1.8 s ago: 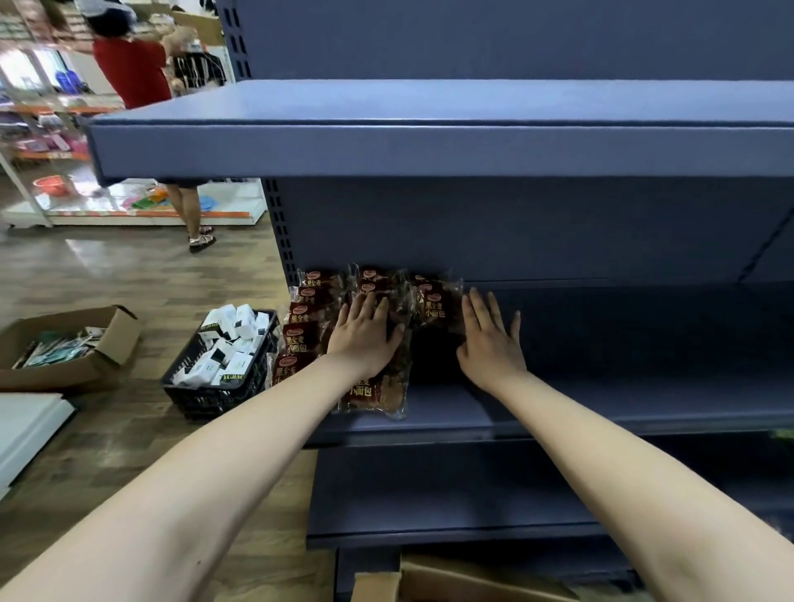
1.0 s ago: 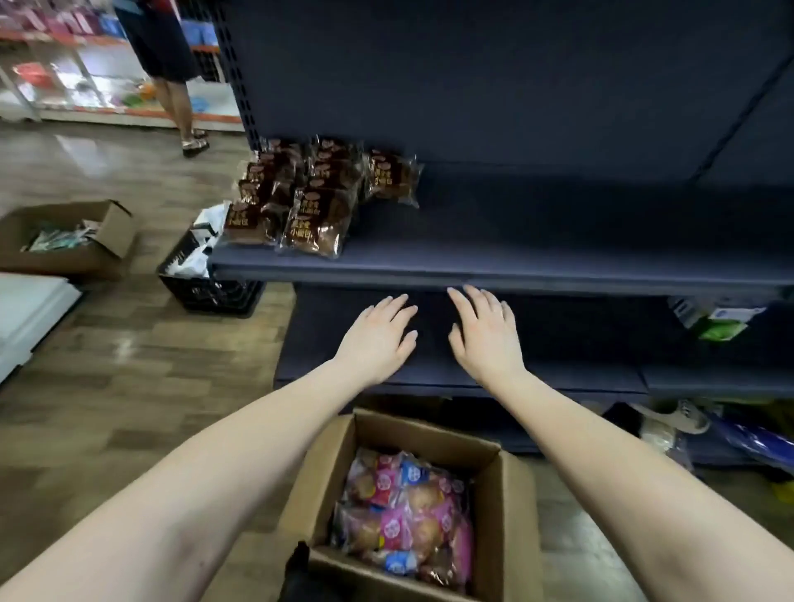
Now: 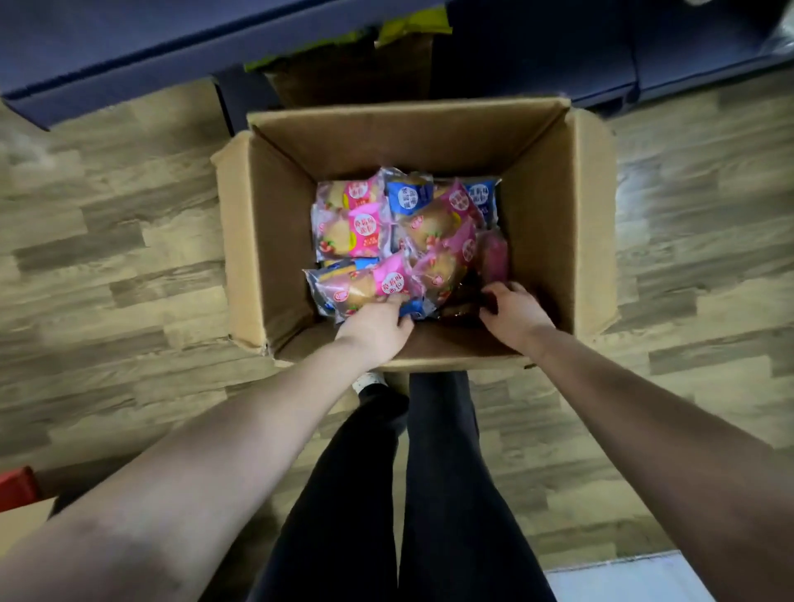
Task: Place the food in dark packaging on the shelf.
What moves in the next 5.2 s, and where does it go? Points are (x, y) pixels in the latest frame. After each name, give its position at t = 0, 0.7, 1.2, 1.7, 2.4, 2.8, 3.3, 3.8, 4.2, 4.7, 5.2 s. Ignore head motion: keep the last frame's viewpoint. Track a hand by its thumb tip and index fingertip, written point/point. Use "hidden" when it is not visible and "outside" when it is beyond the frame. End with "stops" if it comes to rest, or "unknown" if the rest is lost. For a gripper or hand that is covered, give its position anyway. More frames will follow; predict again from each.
dark brown bread packet: hidden (464, 307) (467, 284) (354, 254) hidden hidden hidden hidden hidden hidden hidden
dark brown bread packet: (462, 310) (489, 306) (482, 315) (417, 254) hidden hidden hidden hidden hidden hidden hidden
left hand: (406, 312)/(402, 291) (454, 289)/(456, 280) (443, 285)/(435, 277) (324, 254)/(313, 258) unknown
right hand: (483, 305)/(483, 283) (473, 314)/(467, 297) (479, 320)/(497, 293) (421, 243)/(429, 188) unknown

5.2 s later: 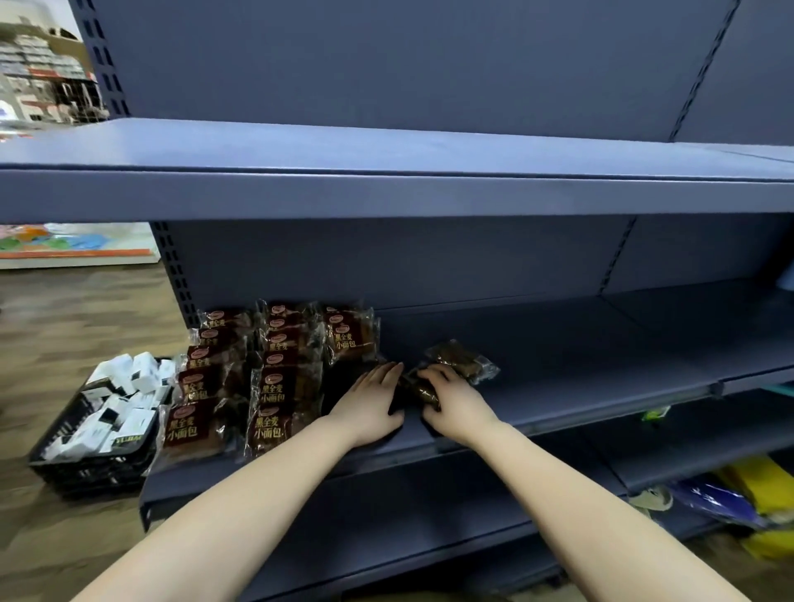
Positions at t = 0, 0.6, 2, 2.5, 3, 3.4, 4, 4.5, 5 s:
dark brown bread packet: (416, 389) (408, 400) (384, 392) (355, 364) (346, 353) (353, 352) stops
dark brown bread packet: (460, 361) (460, 361) (460, 361) (460, 361) (460, 361) (460, 361) (451, 373) (458, 413) (460, 400)
left hand: (405, 406)/(404, 354) (404, 399)/(388, 373) (369, 376)/(369, 370) (312, 376)/(299, 343) (312, 379)/(292, 348) (337, 367)/(320, 332) (422, 380)/(412, 343) (446, 429)/(449, 381) (440, 390)/(440, 388)
right hand: (426, 406)/(418, 369) (425, 379)/(417, 368) (406, 415)/(388, 359) (378, 382)/(365, 335) (348, 382)/(348, 333) (377, 379)/(384, 331) (452, 391)/(447, 363) (487, 430)/(470, 395) (468, 423)/(480, 379)

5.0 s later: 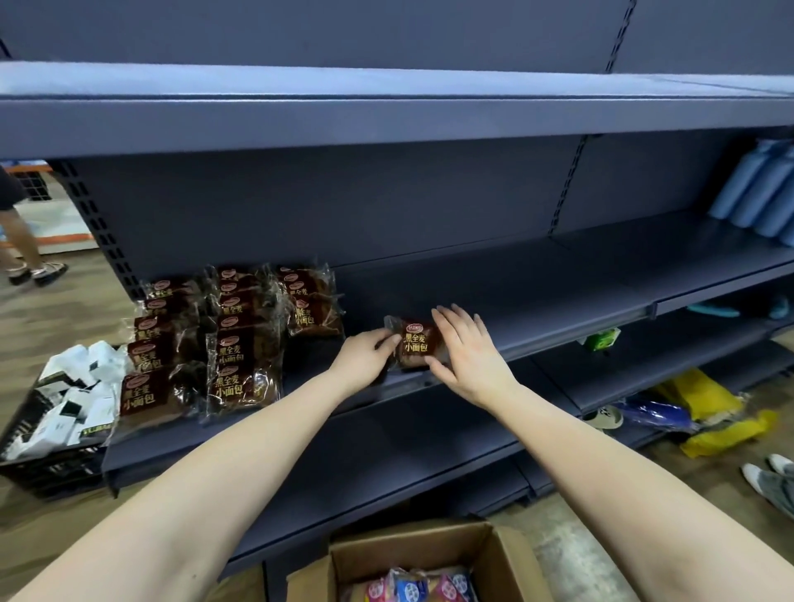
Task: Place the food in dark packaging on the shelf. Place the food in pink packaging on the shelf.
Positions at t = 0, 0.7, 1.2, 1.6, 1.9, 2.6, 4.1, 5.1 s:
dark brown bread packet: (418, 343) (338, 336) (311, 331) (311, 331) (311, 329) (317, 335) stops
left hand: (397, 334)/(398, 334) (295, 328)/(295, 303) (271, 351)/(260, 318) (271, 352)/(258, 318) (275, 351)/(253, 319) (331, 424)/(314, 390) outside outside
right hand: (426, 361)/(436, 320) (348, 357)/(338, 309) (301, 361)/(295, 304) (291, 361)/(287, 310) (300, 358)/(296, 310) (363, 429)/(348, 389) outside outside

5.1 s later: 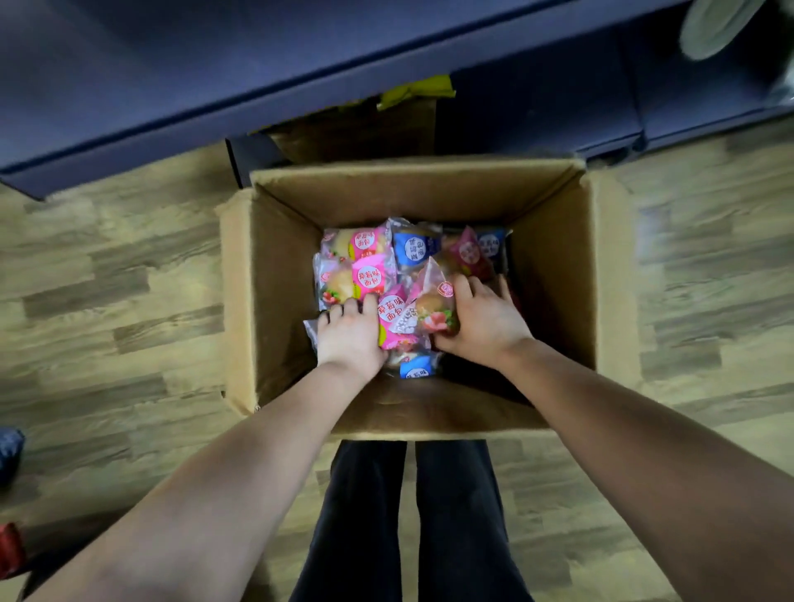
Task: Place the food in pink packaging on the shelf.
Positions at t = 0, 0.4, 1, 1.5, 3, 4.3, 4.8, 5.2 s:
pink bread packet: (376, 321) (324, 276) hidden hidden hidden hidden hidden hidden
pink bread packet: (437, 304) (439, 226) hidden hidden hidden hidden hidden hidden
left hand: (389, 344)/(371, 294) (353, 321)/(299, 227) unknown
right hand: (429, 336)/(450, 284) (421, 280)/(465, 186) unknown

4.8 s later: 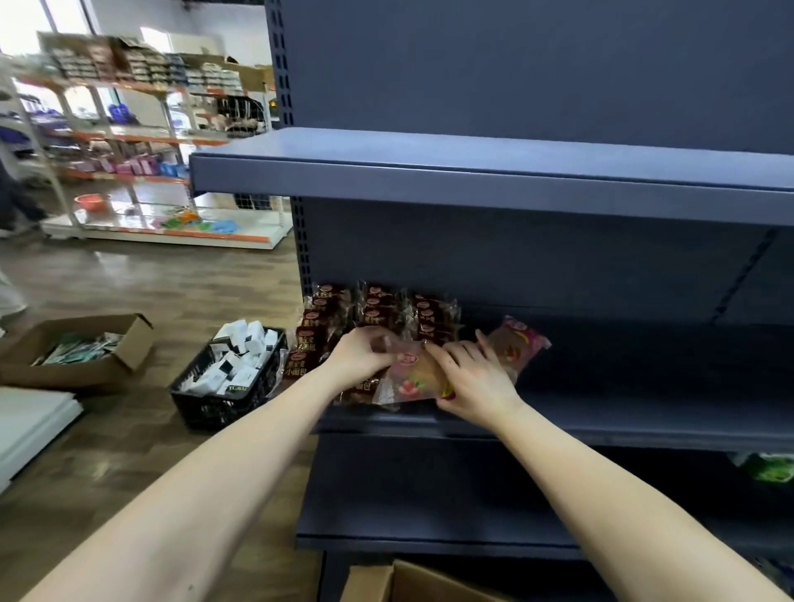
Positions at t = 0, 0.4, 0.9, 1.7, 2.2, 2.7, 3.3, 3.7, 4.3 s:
pink bread packet: (511, 346) (511, 346) (503, 334) (526, 337) (617, 350) (609, 349) stops
pink bread packet: (417, 375) (461, 358) (539, 361) (615, 335) (665, 346) (505, 308) (491, 310) (487, 309) (492, 304)
left hand: (406, 356)/(404, 347) (414, 350)/(423, 337) (497, 348)/(501, 331) (545, 369)/(533, 332) (635, 374)/(616, 329) (470, 319)/(454, 289) (455, 318)/(439, 293) (459, 319)/(439, 295) (549, 316)/(538, 289)
right hand: (443, 409)/(433, 349) (472, 391)/(485, 337) (539, 409)/(575, 369) (628, 378)/(655, 337) (693, 388)/(716, 344) (532, 342)/(535, 298) (499, 319)/(490, 294) (493, 315)/(486, 288) (601, 321)/(614, 291)

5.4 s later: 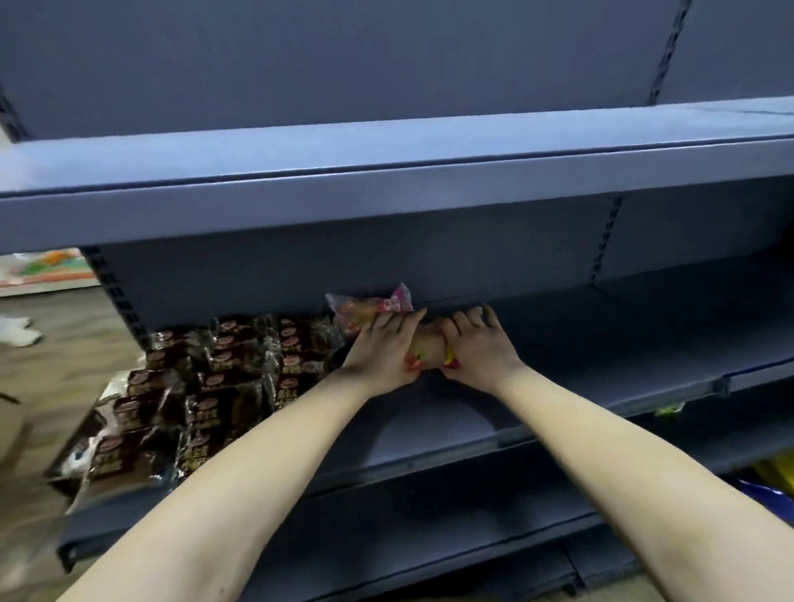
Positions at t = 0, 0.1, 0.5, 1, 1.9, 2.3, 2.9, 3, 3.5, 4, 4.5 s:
pink bread packet: (431, 346) (412, 338) (380, 337) (371, 337) (381, 338) (381, 338) (381, 338) (381, 338) hidden hidden hidden
left hand: (419, 363)/(421, 301) (395, 356)/(380, 298) (330, 362)/(299, 326) (329, 365)/(299, 331) (423, 390)/(417, 357) (519, 426)/(516, 394) outside/(517, 590) outside outside outside outside
right hand: (443, 364)/(441, 319) (432, 353)/(432, 315) (397, 354)/(395, 305) (380, 363)/(364, 306) (439, 367)/(445, 343) (561, 409)/(567, 392) outside/(581, 578) outside outside outside outside

